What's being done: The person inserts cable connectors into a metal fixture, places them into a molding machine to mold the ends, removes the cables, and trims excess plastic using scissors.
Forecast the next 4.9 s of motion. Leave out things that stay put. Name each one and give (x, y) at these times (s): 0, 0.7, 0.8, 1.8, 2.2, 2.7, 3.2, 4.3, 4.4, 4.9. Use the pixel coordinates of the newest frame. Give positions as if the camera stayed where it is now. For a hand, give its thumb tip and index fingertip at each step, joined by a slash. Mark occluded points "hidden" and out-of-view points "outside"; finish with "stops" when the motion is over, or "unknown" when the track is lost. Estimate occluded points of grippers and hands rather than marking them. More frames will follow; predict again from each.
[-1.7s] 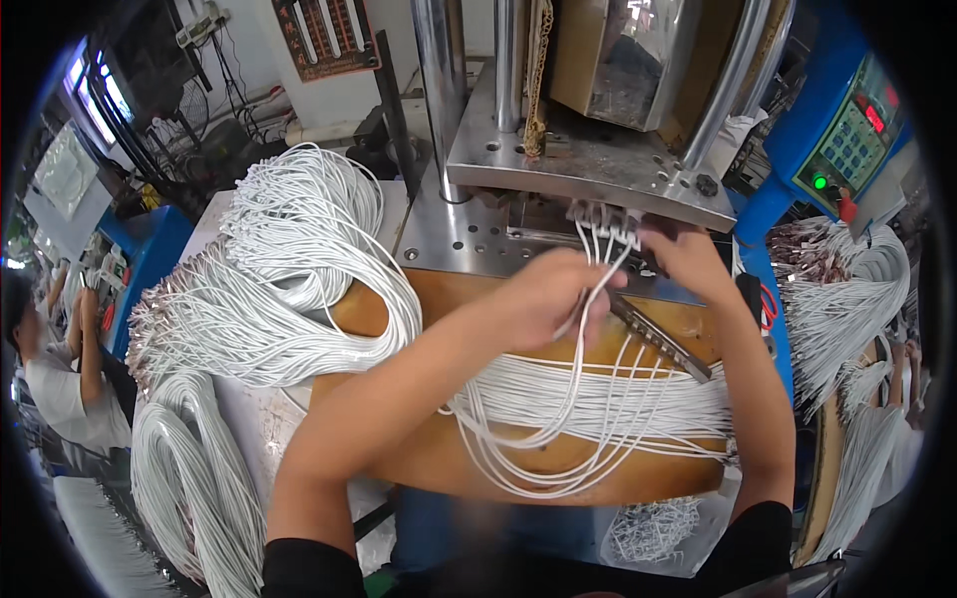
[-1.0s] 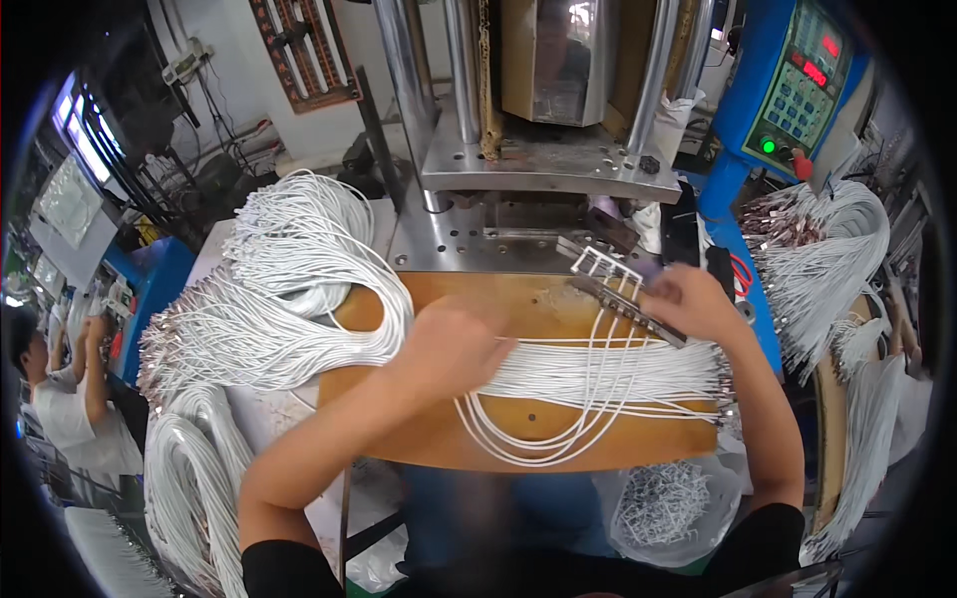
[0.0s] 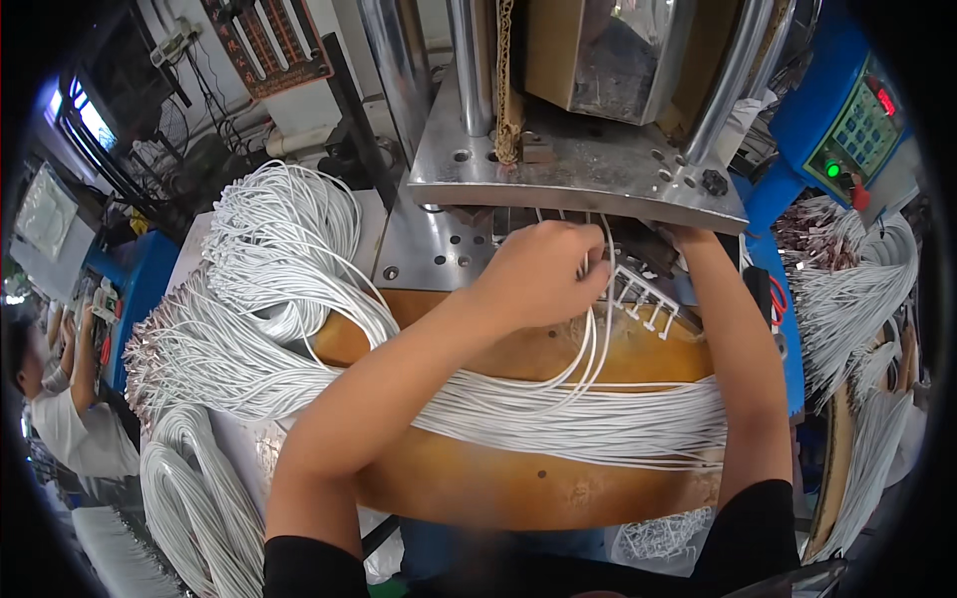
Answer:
bunch of four white cables: (595, 314) (603, 327) stops
bunch of four white cables: hidden hidden hidden hidden hidden hidden (591, 371) (612, 439) (605, 415) (601, 419)
left hand: (596, 279)/(585, 269) (574, 223)/(565, 192) (553, 273)/(542, 252) (420, 483)/(440, 452) (634, 497)/(646, 453) (558, 408)/(542, 377) (544, 388)/(537, 385) (671, 399)/(662, 413) (666, 365)/(654, 387) (649, 358)/(647, 364)
right hand: (668, 168)/(654, 155) (587, 209)/(577, 182) (613, 262)/(598, 239) (660, 490)/(653, 454) (638, 330)/(645, 288) (796, 449)/(795, 451) (653, 383)/(649, 355) (688, 343)/(665, 341) (672, 330)/(651, 329) (672, 339)/(658, 338)

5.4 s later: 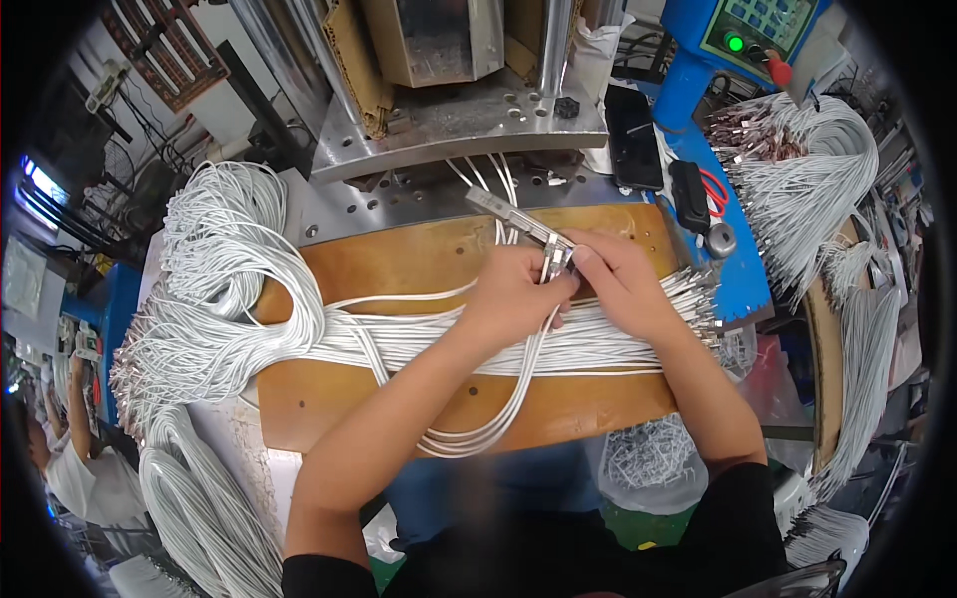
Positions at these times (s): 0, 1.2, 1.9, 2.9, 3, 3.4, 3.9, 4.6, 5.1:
metal fixture bar: (519, 223) (565, 227) (554, 228) (615, 266) stops
metal fixture bar: hidden hidden hidden hidden hidden hidden (510, 194) (543, 204) (543, 204)
bunch of four white cables: (504, 187) (504, 187) (504, 187) (512, 212) (510, 212) (498, 214) (476, 347) (531, 381) (484, 410)
bunch of four white cables: (534, 347) (548, 356) (549, 358) (562, 352) (562, 352) (562, 352) (562, 352) hidden hidden
left hand: (574, 281)/(565, 294) (559, 257)/(558, 288) (545, 265)/(545, 290) (505, 166)/(516, 173) (501, 166)/(512, 175) (491, 160)/(511, 171) (469, 412)/(484, 414) (509, 448)/(528, 441) (484, 426)/(515, 434)
right hand: (577, 246)/(561, 241) (587, 258)/(582, 254) (584, 263)/(581, 255) (524, 113)/(528, 98) (520, 114)/(524, 96) (528, 115)/(535, 110) (572, 198)/(586, 194) (597, 406)/(564, 346) (468, 392)/(441, 353)

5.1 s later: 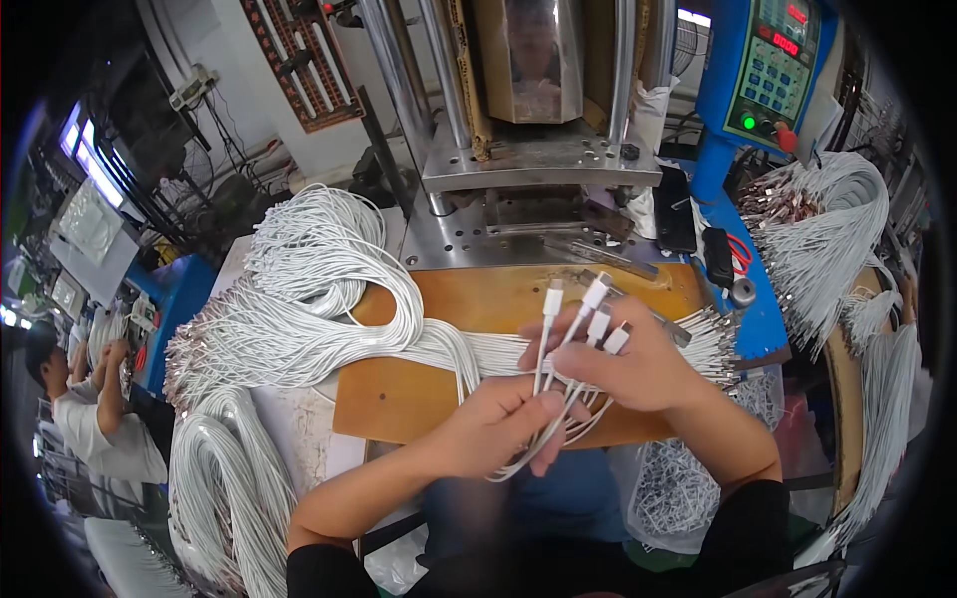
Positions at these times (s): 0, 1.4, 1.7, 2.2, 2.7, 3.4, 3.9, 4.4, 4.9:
metal fixture bar: (668, 329) (646, 285) (606, 200) hidden hidden hidden hidden hidden hidden
bunch of four white cables: hidden (610, 372) (598, 277) (573, 272) stops
left hand: (559, 395)/(577, 414) (632, 341)/(622, 305) (622, 313)/(606, 307) (553, 224)/(550, 202) (529, 216)/(542, 190) (531, 275)/(525, 250) (481, 443)/(488, 398) (444, 434)/(467, 394) (431, 433)/(449, 400)
right hand: (555, 359)/(535, 338) (671, 293)/(671, 292) (628, 204)/(625, 200) (593, 184)/(594, 177) (558, 208)/(552, 188) (592, 193)/(581, 173) (585, 166)/(563, 159) (662, 422)/(667, 371) (652, 432)/(651, 375)

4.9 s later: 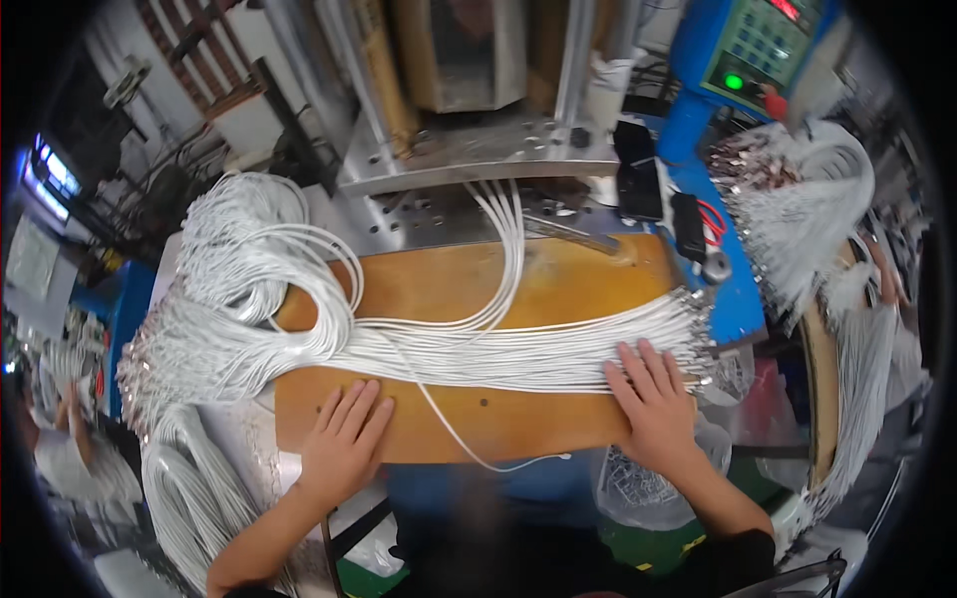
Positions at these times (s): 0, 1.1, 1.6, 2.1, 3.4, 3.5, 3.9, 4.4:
red-handled scissors: (710, 221) hidden (689, 326) (591, 411) (611, 406) (629, 419) (663, 471) (664, 478)
single white cable: (471, 453) (568, 485) (601, 458) (541, 492) (572, 471) (590, 468) (558, 460) (583, 453)
left hand: (378, 440)/(390, 405) (654, 488)/(665, 488) (588, 367)/(605, 356) (513, 402)/(525, 372) (568, 381)/(575, 364) (594, 392)/(603, 374) (650, 439)/(653, 437) (670, 451)/(666, 449)
right hand: (617, 421)/(614, 364) (714, 204)/(716, 201) (659, 337)/(664, 333) (563, 441)/(596, 388) (585, 416)/(623, 399) (603, 423)/(640, 407) (640, 469)/(659, 463) (641, 479)/(652, 466)

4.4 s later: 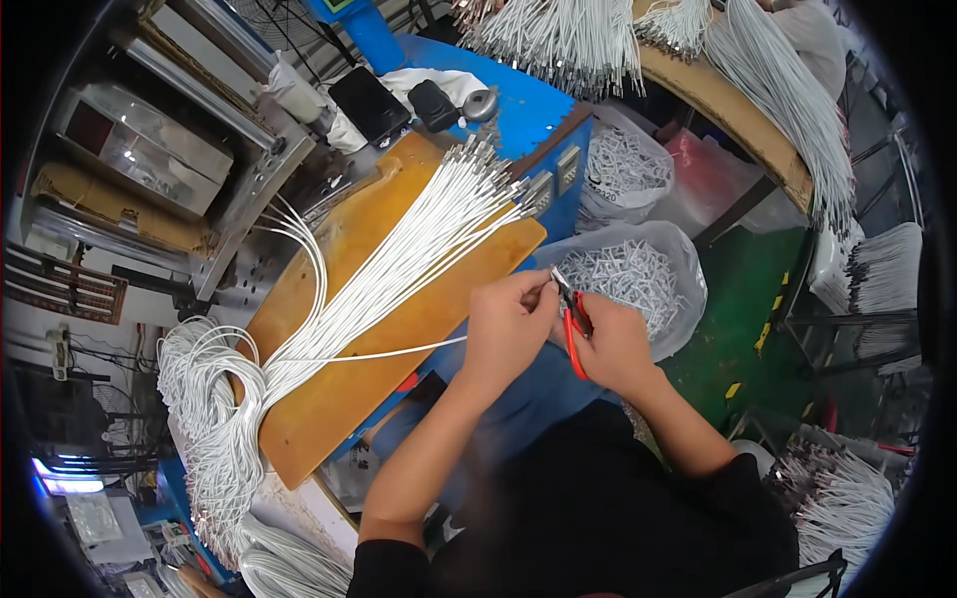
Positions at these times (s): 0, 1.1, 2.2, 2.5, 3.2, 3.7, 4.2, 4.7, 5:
red-handled scissors: (571, 314) (514, 301) (509, 333) (524, 316) (624, 144) (511, 118) stops
single white cable: (434, 345) (392, 407) (398, 421) (396, 414) (374, 381) (453, 359) (407, 253) (413, 325) (425, 372)
left hand: (552, 286)/(554, 287) (471, 324)/(469, 317) (458, 330)/(464, 331) (469, 313)/(471, 319) (451, 252)/(460, 254) (361, 277)/(374, 268) (344, 327)/(351, 320) (366, 399)/(379, 399) (392, 401)/(384, 357)
right hand: (568, 329)/(574, 309) (501, 329)/(504, 330) (505, 351)/(529, 323) (513, 332)/(546, 315) (605, 141)/(632, 150) (417, 275)/(413, 264) (348, 284)/(348, 298) (390, 191)/(392, 208) (395, 99)/(387, 86)

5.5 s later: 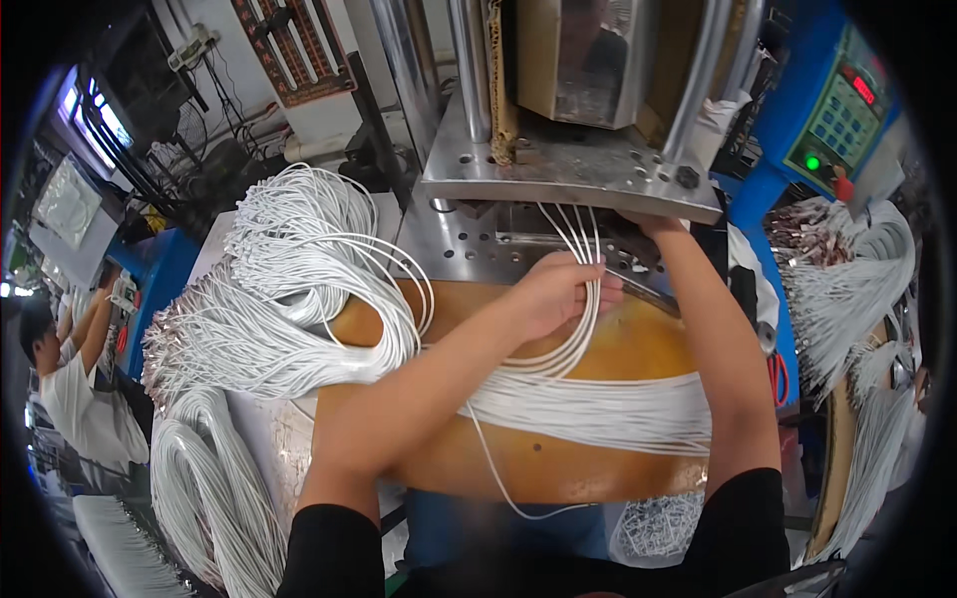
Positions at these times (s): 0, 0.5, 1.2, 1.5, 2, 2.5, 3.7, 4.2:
metal fixture bar: (596, 205) (606, 215) (625, 315) stops
bunch of four white cables: (589, 287) (593, 309) (586, 465) (614, 458) (691, 394) (686, 398) (649, 373) hidden
white plastic runner: hidden (609, 231) (600, 334) hidden hidden hidden hidden hidden
left hand: (598, 263)/(606, 272) (605, 268)/(614, 281) (564, 510)/(575, 505) (602, 505)/(602, 498) (671, 429)/(683, 436) (679, 417)/(664, 447) (627, 427)/(635, 403) (466, 415)/(483, 358)
right hand: (608, 189)/(614, 170) (637, 223)/(642, 210) (631, 348)/(631, 328) (723, 419)/(723, 386) (727, 336)/(689, 314) (696, 365)/(689, 357) (660, 352)/(657, 305) (588, 409)/(597, 359)

